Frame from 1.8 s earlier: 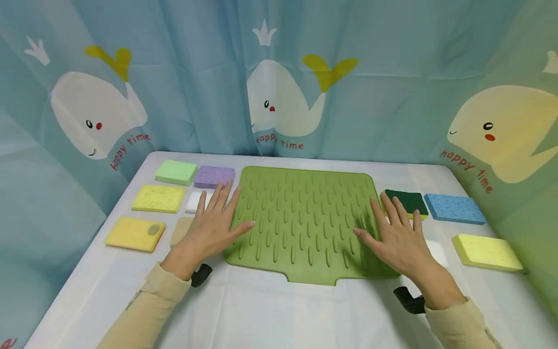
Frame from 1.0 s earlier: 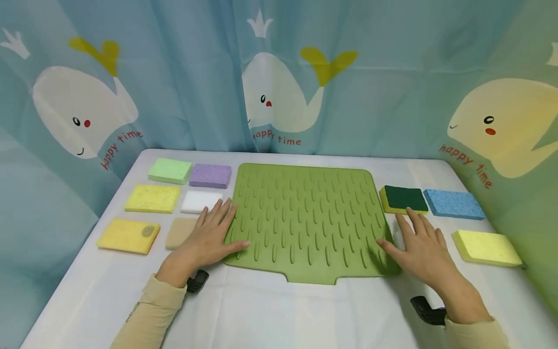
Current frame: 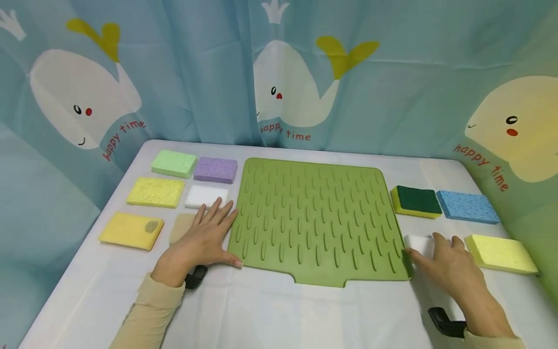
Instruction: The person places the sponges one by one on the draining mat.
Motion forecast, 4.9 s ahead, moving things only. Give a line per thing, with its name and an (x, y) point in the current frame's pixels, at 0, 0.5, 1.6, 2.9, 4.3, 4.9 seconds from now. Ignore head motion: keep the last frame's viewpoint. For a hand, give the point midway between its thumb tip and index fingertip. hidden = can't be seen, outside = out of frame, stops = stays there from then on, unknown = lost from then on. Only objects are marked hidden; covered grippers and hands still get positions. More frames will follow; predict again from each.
white sponge: (428, 248) (428, 246) (374, 223) (318, 223) (273, 230) (255, 230)
right hand: (434, 242) (435, 239) (382, 217) (327, 218) (280, 230) (261, 231)

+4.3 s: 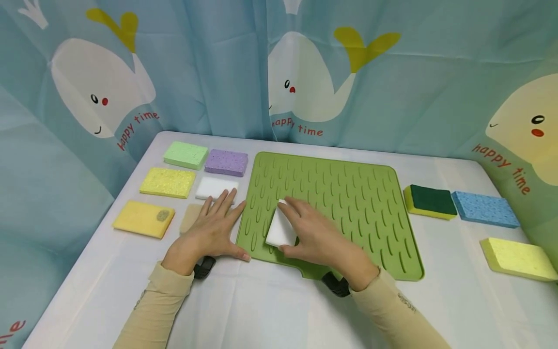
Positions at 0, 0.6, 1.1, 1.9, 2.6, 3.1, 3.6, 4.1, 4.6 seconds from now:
white sponge: (282, 225) (265, 225) (256, 227) stops
right hand: (289, 225) (271, 226) (261, 227) (261, 230) (262, 230) (276, 218) (310, 207) (338, 203) (357, 204)

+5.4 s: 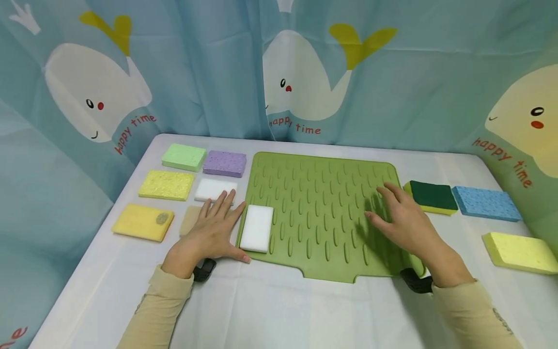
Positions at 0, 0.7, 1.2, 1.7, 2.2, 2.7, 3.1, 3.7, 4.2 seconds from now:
right hand: (383, 200) (408, 196) (419, 192) (428, 189) (433, 188) (431, 186) (431, 184) (434, 184) (437, 185)

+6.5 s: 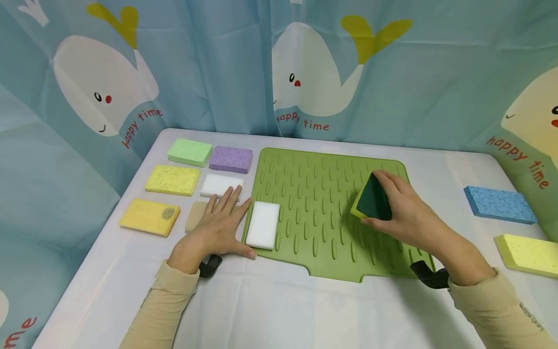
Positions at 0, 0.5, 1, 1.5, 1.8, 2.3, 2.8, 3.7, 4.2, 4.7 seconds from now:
green and yellow scouring sponge: (373, 199) (354, 207) (337, 212) (324, 218) (317, 221) (304, 225) (297, 228) stops
right hand: (380, 195) (360, 202) (342, 209) (328, 215) (320, 219) (308, 224) (300, 228) (297, 229) unknown

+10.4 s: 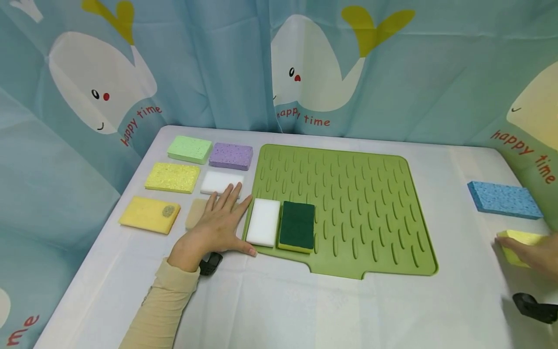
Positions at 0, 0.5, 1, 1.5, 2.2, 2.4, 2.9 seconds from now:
thick pale yellow sponge: hidden hidden hidden (501, 226) (481, 216) (475, 214) (460, 211)

